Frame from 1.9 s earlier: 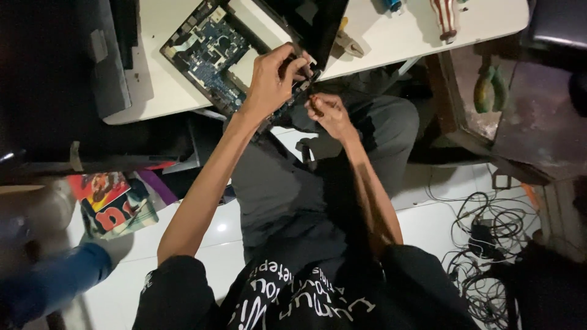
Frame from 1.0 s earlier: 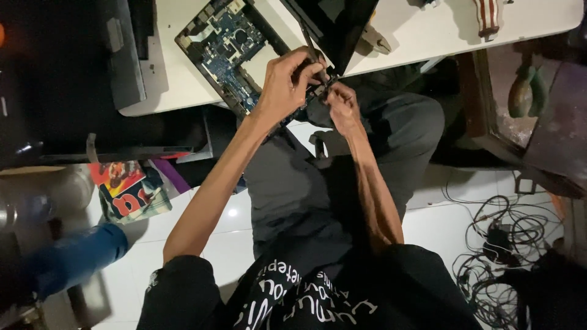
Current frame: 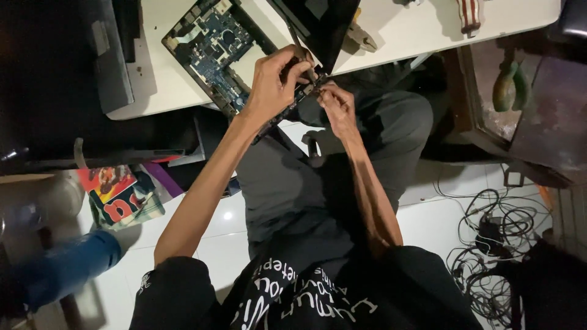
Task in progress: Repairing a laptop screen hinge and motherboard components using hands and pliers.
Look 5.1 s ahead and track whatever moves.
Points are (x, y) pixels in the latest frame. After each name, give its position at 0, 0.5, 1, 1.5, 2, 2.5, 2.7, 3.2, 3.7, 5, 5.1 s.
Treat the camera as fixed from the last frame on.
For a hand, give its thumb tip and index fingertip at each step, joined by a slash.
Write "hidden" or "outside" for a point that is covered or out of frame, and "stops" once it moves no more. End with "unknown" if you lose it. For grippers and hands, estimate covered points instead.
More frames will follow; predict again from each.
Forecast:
opened black laptop with exposed motherboard: (254, 44) (257, 44) (264, 41) (264, 41) (267, 36) (283, 38) (280, 39) (282, 34) (276, 32) (283, 33) (283, 33)
slim metal tweezers: (295, 39) (287, 41) (265, 37) (266, 34) (267, 29) outside outside outside outside stops
yellow and black handled pliers: (359, 32) (359, 32) (359, 32) (359, 32) (359, 32) (359, 32) (359, 32) (359, 32) hidden (304, 192) (304, 209)
left hand: (307, 65)/(309, 66) (301, 61)/(305, 59) (272, 41)/(284, 34) (276, 39)/(286, 35) (276, 36)/(288, 30) outside outside outside (384, 33)/(384, 18) (308, 204)/(302, 192) (308, 218)/(296, 195)
right hand: (325, 94)/(319, 94) (323, 98)/(317, 93) (330, 101)/(323, 97) (315, 102)/(323, 110) (312, 91)/(322, 107) (321, 97)/(323, 112) (320, 95)/(320, 110) (316, 92)/(331, 112) (319, 91)/(326, 105) (322, 77)/(331, 104) (325, 77)/(331, 103)

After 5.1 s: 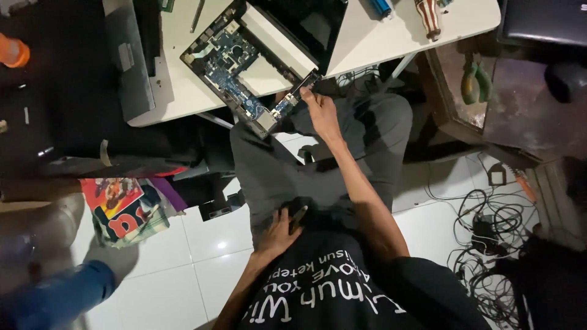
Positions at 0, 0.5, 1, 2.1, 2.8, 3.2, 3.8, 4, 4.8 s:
yellow and black handled pliers: (296, 217) (290, 224) (303, 220) (284, 177) (274, 52) (278, 57) stops
left hand: (301, 227)/(286, 207) (289, 235)/(291, 220) (284, 240)/(302, 225) (275, 161)/(275, 150) (250, 42)/(248, 25) (254, 49)/(252, 43) (262, 50)/(263, 33) (259, 50)/(258, 35) (253, 47)/(256, 32)

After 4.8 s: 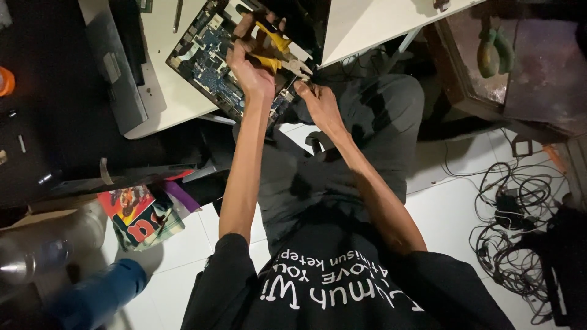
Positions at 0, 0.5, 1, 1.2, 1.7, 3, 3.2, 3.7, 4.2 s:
yellow and black handled pliers: (277, 51) (278, 52) (280, 48) (282, 48) (295, 56) (302, 57) (300, 58) (301, 55) (304, 60)
left hand: (248, 44)/(248, 29) (246, 37)/(252, 27) (251, 29)/(260, 13) (264, 39)/(270, 18) (291, 50)/(302, 38) (296, 48)/(305, 39) (296, 48)/(302, 41) (298, 41)/(300, 14) (312, 39)/(316, 30)

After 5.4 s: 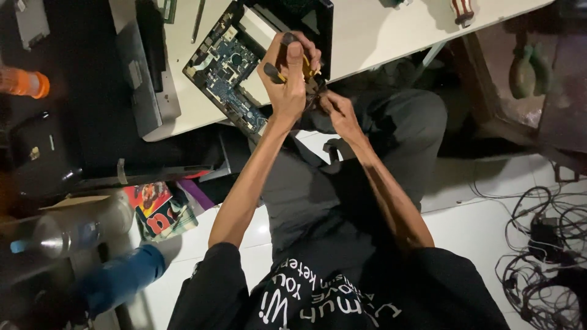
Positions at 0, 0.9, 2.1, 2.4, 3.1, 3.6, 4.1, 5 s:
yellow and black handled pliers: (303, 72) (291, 72) (285, 73) (286, 73) (279, 74) (285, 68) (292, 68) (296, 66)
left hand: (301, 47)/(313, 48) (289, 41)/(303, 46) (279, 43)/(293, 49) (279, 45)/(294, 49) (269, 45)/(284, 58) (269, 42)/(280, 43) (273, 45)/(287, 33) (277, 45)/(284, 18)
right hand: (324, 103)/(325, 110) (326, 99)/(312, 101) (314, 107)/(312, 109) (317, 106)/(316, 101) (321, 105)/(315, 103) (320, 103)/(315, 103) (307, 99)/(315, 106) (305, 94)/(316, 109)

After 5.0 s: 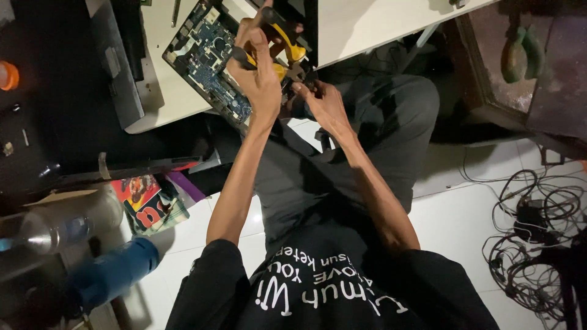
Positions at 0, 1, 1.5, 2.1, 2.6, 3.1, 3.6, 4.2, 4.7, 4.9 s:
left hand: (264, 36)/(271, 7) (285, 38)/(289, 18) (289, 37)/(294, 21) (296, 40)/(304, 28) (297, 42)/(304, 30) (294, 45)/(299, 32) (293, 45)/(301, 36) (294, 44)/(301, 34) stops
right hand: (297, 86)/(309, 102) (298, 85)/(310, 103) (297, 84)/(313, 103) (298, 84)/(314, 101) (298, 86)/(312, 104) (302, 90)/(306, 97) (310, 91)/(307, 99) (311, 92)/(309, 92) (309, 101)/(305, 94) (315, 97)/(303, 94)

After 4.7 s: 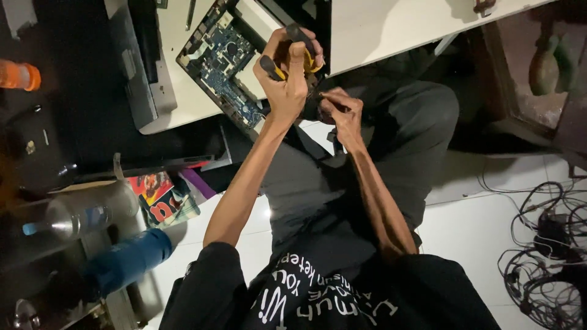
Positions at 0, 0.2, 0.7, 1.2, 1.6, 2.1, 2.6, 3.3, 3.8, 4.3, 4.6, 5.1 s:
right hand: (323, 102)/(319, 96) (329, 99)/(317, 96) (327, 101)/(321, 97) (326, 101)/(320, 94) (326, 100)/(318, 108) (328, 100)/(320, 105) (323, 106)/(319, 109) (327, 100)/(314, 101) (321, 101)/(318, 98) (324, 102)/(321, 93) (325, 101)/(317, 106) (324, 104)/(319, 102)

